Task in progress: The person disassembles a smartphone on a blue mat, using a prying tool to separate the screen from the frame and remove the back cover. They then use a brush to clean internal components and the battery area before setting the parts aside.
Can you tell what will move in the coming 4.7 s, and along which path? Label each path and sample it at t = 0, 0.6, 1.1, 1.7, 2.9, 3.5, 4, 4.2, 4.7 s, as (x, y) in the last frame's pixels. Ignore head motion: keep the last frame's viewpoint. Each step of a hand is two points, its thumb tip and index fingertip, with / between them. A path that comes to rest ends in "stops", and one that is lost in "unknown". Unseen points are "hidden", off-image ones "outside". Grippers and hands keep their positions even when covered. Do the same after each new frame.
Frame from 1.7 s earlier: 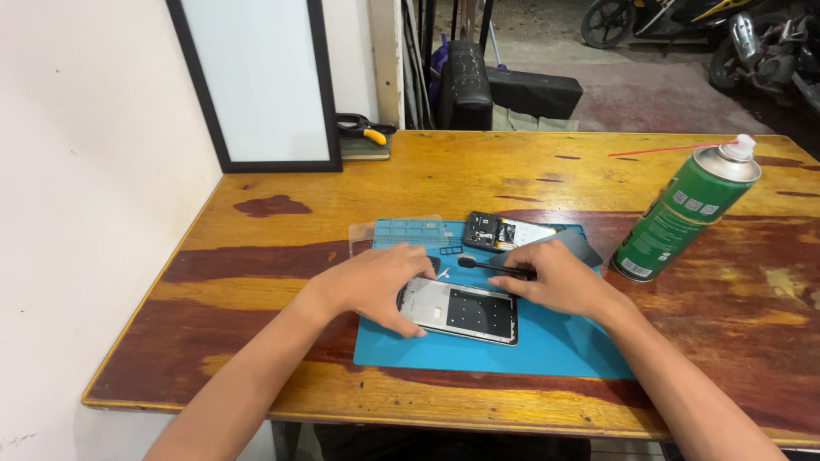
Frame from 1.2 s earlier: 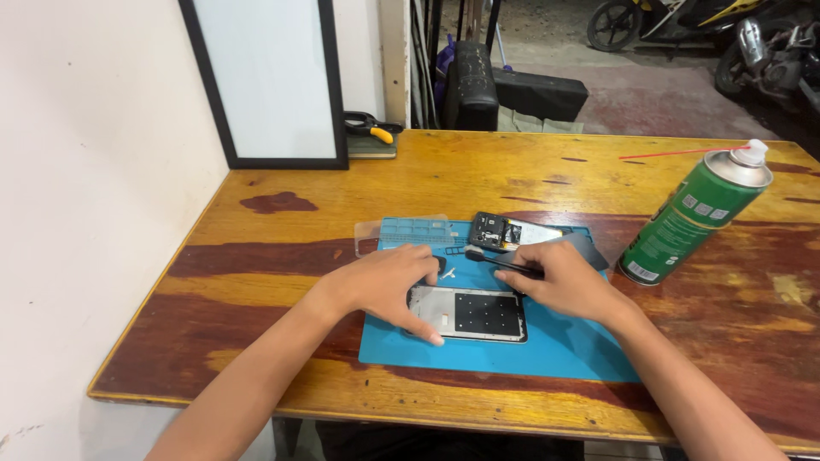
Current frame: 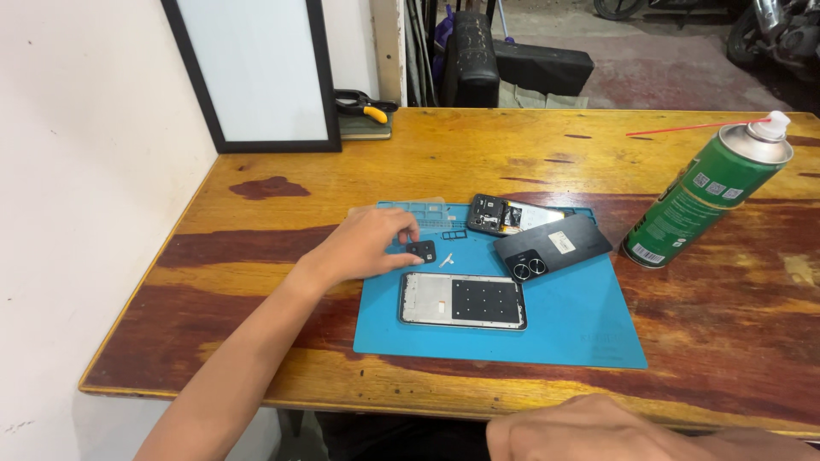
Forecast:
dark phone back cover with sticker: (553, 248) (553, 248) (538, 254) (496, 284) (464, 306) (459, 304) (460, 305) (460, 305) (464, 297)
black cleaning brush: hidden (518, 306) (535, 236) (494, 261) (498, 280) (501, 280) (499, 280) (500, 280) (504, 271)
left hand: (417, 264)/(409, 243) (395, 242)/(388, 230) (398, 295)/(403, 233) (424, 332)/(443, 241) (405, 335)/(408, 271) (405, 335)/(405, 275) (392, 334)/(409, 273) (392, 337)/(406, 275) (399, 333)/(422, 257)
right hand: outside (500, 371)/(527, 362) (531, 290)/(509, 233) (483, 311)/(488, 258) (519, 348)/(498, 274) (517, 343)/(501, 277) (518, 342)/(501, 276) (518, 341)/(496, 275) (517, 329)/(500, 264)

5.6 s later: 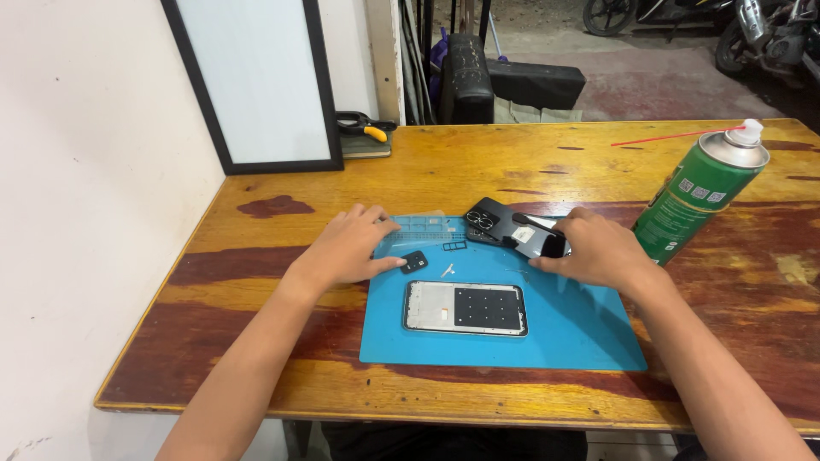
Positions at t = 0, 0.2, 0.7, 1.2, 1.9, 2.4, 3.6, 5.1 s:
opened smartphone body with battery: (465, 309) (465, 309) (465, 309) (465, 309) (465, 309) (479, 310) (416, 214) (393, 238)
pale green phone frame: hidden hidden hidden hidden hidden hidden (413, 214) (386, 236)
black cleaning brush: (538, 225) (535, 224) (539, 226) (483, 286) (481, 278) (554, 202) (528, 227) (492, 279)
left hand: (401, 266)/(397, 229) (404, 265)/(398, 230) (413, 263)/(412, 232) (494, 430)/(475, 385) (499, 391)/(479, 367) (466, 335)/(462, 279) (380, 196)/(439, 205) (360, 192)/(436, 243)
right hand: (535, 266)/(561, 243) (529, 266)/(549, 229) (519, 258)/(532, 227) (466, 311)/(451, 303) (469, 301)/(473, 307) (545, 215)/(555, 206) (511, 242)/(524, 228) (491, 290)/(492, 279)

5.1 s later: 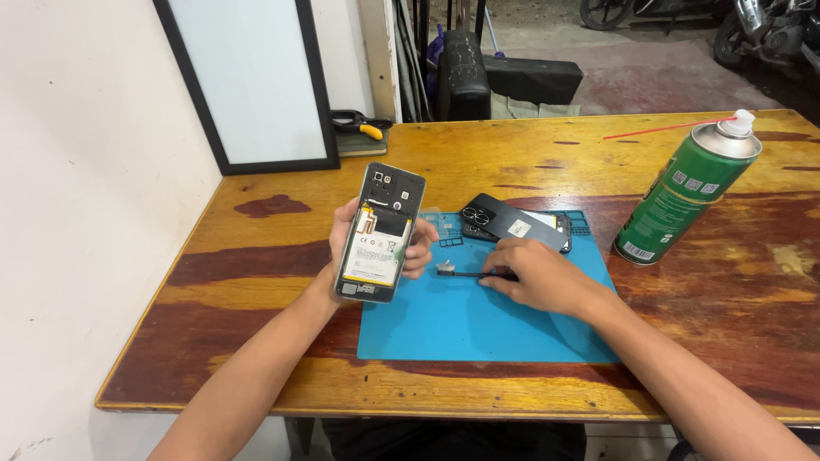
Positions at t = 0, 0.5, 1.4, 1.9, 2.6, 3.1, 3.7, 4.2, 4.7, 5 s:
opened smartphone body with battery: (379, 233) (417, 236) (447, 242) (443, 258) (449, 273) (447, 282) (453, 289) (463, 294) (466, 298) (465, 300)
pale green phone frame: (379, 233) (417, 236) (447, 242) (443, 258) (449, 273) (448, 283) (453, 289) (463, 294) (470, 299) (470, 301)
black cleaning brush: (484, 274) (501, 258) hidden hidden (481, 244) stops
left hand: (352, 190)/(429, 239) (408, 228)/(435, 214) (437, 268)/(429, 208) (427, 224)/(417, 207) (439, 247)/(433, 221) (439, 258)/(433, 228) (447, 288)/(438, 239) (463, 302)/(455, 246) (471, 299)/(465, 254) (473, 303)/(465, 259)
right hand: (485, 286)/(486, 275) (504, 258)/(508, 244) (473, 290)/(477, 218) (473, 260)/(465, 241) (460, 291)/(446, 259) (461, 296)/(450, 268) (463, 296)/(451, 277) (471, 294)/(461, 279) (472, 282)/(469, 288) (475, 286)/(472, 291)

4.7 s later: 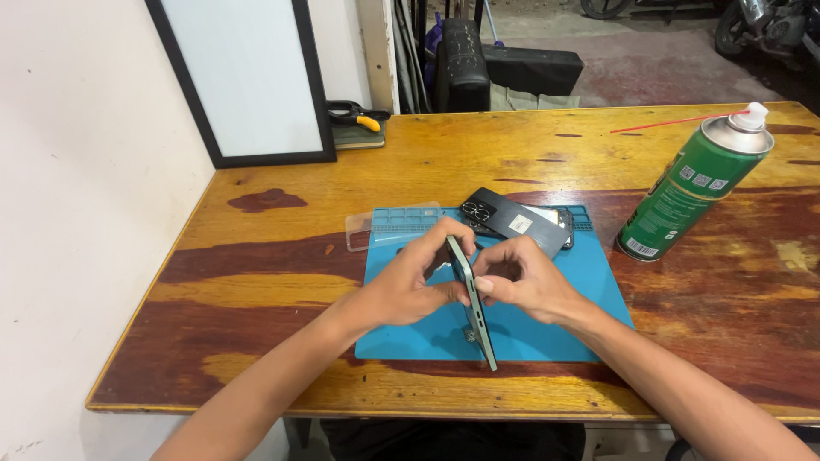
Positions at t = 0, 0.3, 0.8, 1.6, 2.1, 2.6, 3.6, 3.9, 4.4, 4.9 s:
opened smartphone body with battery: (470, 301) (470, 304) (472, 311) (475, 271) (476, 262) (454, 283) (436, 248) (439, 253) (450, 266) (459, 275)
pale green phone frame: (474, 301) (474, 304) (475, 311) (475, 271) (476, 262) (458, 281) (444, 243) (447, 248) (460, 256) (464, 263)
left hand: (475, 301)/(469, 256) (477, 306)/(469, 261) (476, 316)/(475, 271) (465, 255)/(453, 212) (442, 241)/(456, 213) (456, 269)/(454, 203) (424, 210)/(421, 203) (431, 220)/(426, 209) (452, 249)/(442, 220) (471, 274)/(459, 249)
right hand: (476, 283)/(472, 289) (479, 288)/(475, 293) (484, 301)/(466, 281) (491, 224)/(474, 233) (462, 288)/(481, 208) (465, 320)/(453, 234) (481, 268)/(468, 245) (480, 267)/(470, 248) (479, 270)/(476, 238) (491, 275)/(480, 243)

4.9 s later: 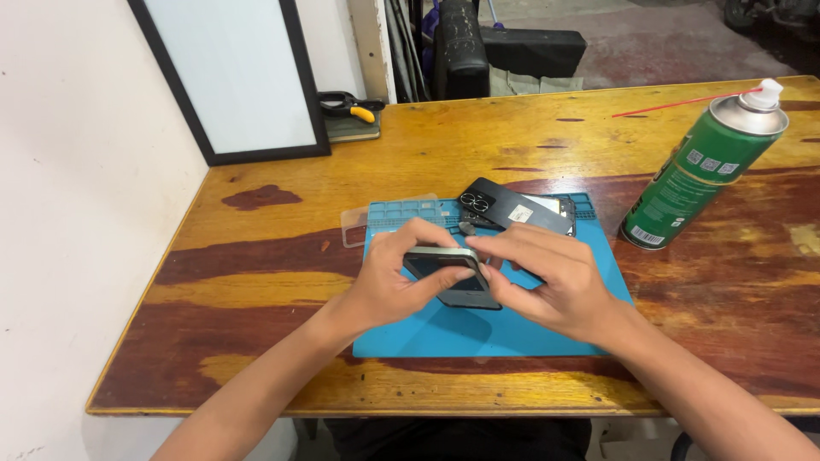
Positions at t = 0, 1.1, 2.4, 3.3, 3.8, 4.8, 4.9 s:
opened smartphone body with battery: (454, 277) (440, 247) (423, 247) stops
pale green phone frame: (459, 264) (454, 240) (431, 237) (427, 231) stops
left hand: (467, 275)/(453, 249) (432, 220)/(416, 186) (417, 211)/(403, 187) (402, 200)/(392, 197) (404, 201)/(394, 198) (416, 206)/(393, 192) (415, 207)/(397, 192)
right hand: (487, 276)/(474, 243) (479, 265)/(459, 223) (462, 308)/(440, 261) (463, 299)/(465, 290) (466, 295)/(474, 287) (469, 288)/(475, 272) (469, 289)/(467, 267)

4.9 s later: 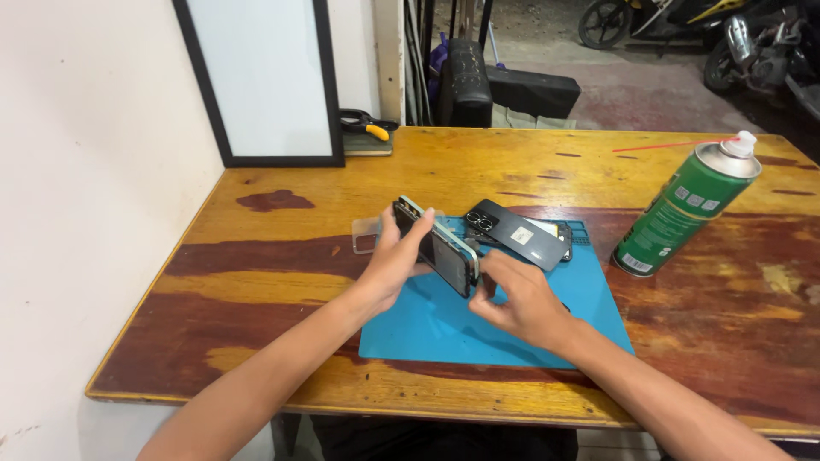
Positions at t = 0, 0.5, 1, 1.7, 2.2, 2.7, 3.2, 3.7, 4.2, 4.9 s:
opened smartphone body with battery: (436, 251) (426, 245) (416, 256) (417, 305) (419, 304) (420, 302) (421, 304) (414, 301) (403, 263) (409, 260)
pale green phone frame: (443, 237) (455, 226) (442, 247) (439, 314) (440, 316) (440, 314) (440, 314) (442, 317) (506, 248) (514, 241)
left hand: (429, 215)/(410, 202) (419, 211)/(411, 199) (414, 204)/(406, 207) (470, 293)/(465, 255) (462, 312)/(467, 252) (461, 308)/(465, 254) (463, 313)/(466, 255) (457, 280)/(466, 253) (426, 219)/(431, 220) (402, 198)/(437, 200)
right hand: (474, 295)/(474, 274) (500, 252)/(496, 236) (479, 291)/(477, 273) (488, 302)/(469, 271) (480, 314)/(459, 267) (470, 316)/(452, 269) (455, 327)/(450, 275) (451, 324)/(462, 280) (511, 238)/(530, 227) (526, 241)/(539, 195)

